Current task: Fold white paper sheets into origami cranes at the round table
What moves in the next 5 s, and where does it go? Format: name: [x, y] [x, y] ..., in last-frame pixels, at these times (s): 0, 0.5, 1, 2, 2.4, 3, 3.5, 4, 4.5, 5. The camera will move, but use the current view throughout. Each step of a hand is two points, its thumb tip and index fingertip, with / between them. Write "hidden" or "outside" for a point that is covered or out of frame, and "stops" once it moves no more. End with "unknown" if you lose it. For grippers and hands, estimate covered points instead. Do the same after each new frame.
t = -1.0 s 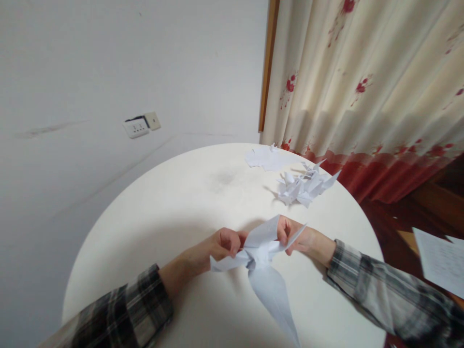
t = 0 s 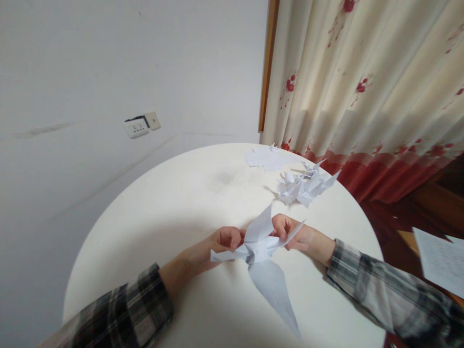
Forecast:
white origami paper crane: [260, 249] [258, 245] [255, 222] [250, 212] [248, 209] [249, 214] [247, 209] [255, 208] [279, 188] [278, 188]
left hand: [238, 255]/[233, 254] [238, 252]/[231, 250] [236, 228]/[235, 227] [230, 216]/[228, 217] [233, 213]/[231, 216] [235, 220]/[228, 224] [230, 209]/[226, 217] [229, 210]/[227, 207] [222, 210]/[219, 205] [235, 230]/[231, 206]
right hand: [292, 252]/[284, 240] [289, 246]/[282, 238] [272, 220]/[269, 214] [269, 209]/[272, 210] [270, 206]/[273, 208] [269, 209]/[276, 213] [268, 206]/[274, 213] [270, 204]/[272, 206] [293, 183]/[295, 178] [245, 253]/[240, 216]

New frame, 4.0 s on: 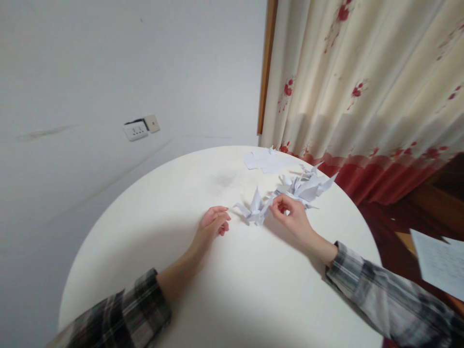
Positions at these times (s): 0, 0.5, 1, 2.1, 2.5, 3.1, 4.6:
white origami paper crane: [255, 212] [279, 191] stops
left hand: [230, 215]/[228, 212] [223, 215]/[220, 209] [236, 234]/[231, 210] unknown
right hand: [270, 208]/[273, 210] [293, 187]/[296, 182] [247, 258]/[241, 220] unknown

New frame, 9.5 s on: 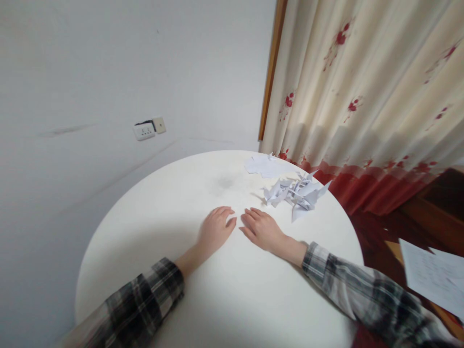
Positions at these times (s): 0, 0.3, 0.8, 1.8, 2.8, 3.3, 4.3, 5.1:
white origami paper crane: [276, 195] [276, 195] [276, 195] [244, 206] stops
left hand: [235, 218]/[235, 213] [239, 211]/[243, 212] [237, 213]/[240, 214] [243, 213]/[248, 204] [229, 202]/[242, 199] [232, 202]/[244, 201] stops
right hand: [242, 229]/[242, 219] [249, 214]/[244, 208] [265, 204]/[263, 197] [261, 212]/[264, 193] [249, 221]/[251, 222] [254, 233]/[256, 240] [261, 246]/[261, 246] [278, 252]/[278, 234]

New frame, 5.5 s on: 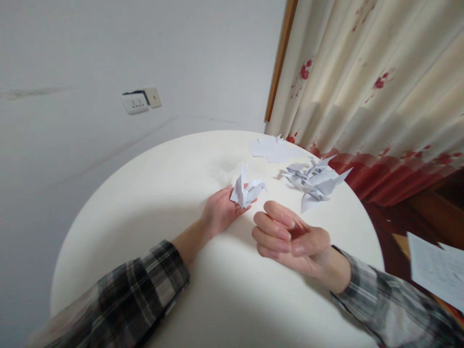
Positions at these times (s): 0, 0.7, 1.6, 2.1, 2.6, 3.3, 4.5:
right hand: [298, 262]/[294, 229] [301, 264]/[295, 229] [301, 264]/[296, 230] [303, 265]/[299, 231] [306, 263]/[301, 232] [303, 256]/[299, 229] [303, 252]/[266, 216]

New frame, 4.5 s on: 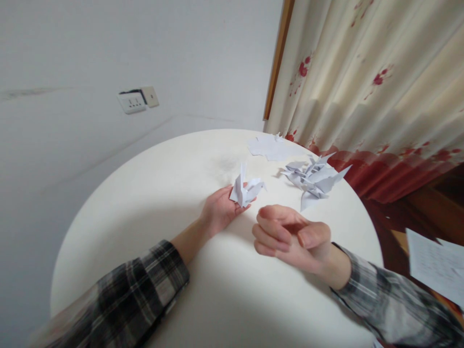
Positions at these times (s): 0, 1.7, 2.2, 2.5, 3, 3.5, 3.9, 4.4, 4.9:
right hand: [302, 249]/[265, 214] [258, 212]/[257, 207] [259, 203]/[262, 195] [254, 202]/[257, 198] [259, 197]/[261, 195] [254, 201]/[258, 195] [252, 204]/[257, 201] [256, 201]/[259, 200] [260, 196]/[263, 196]

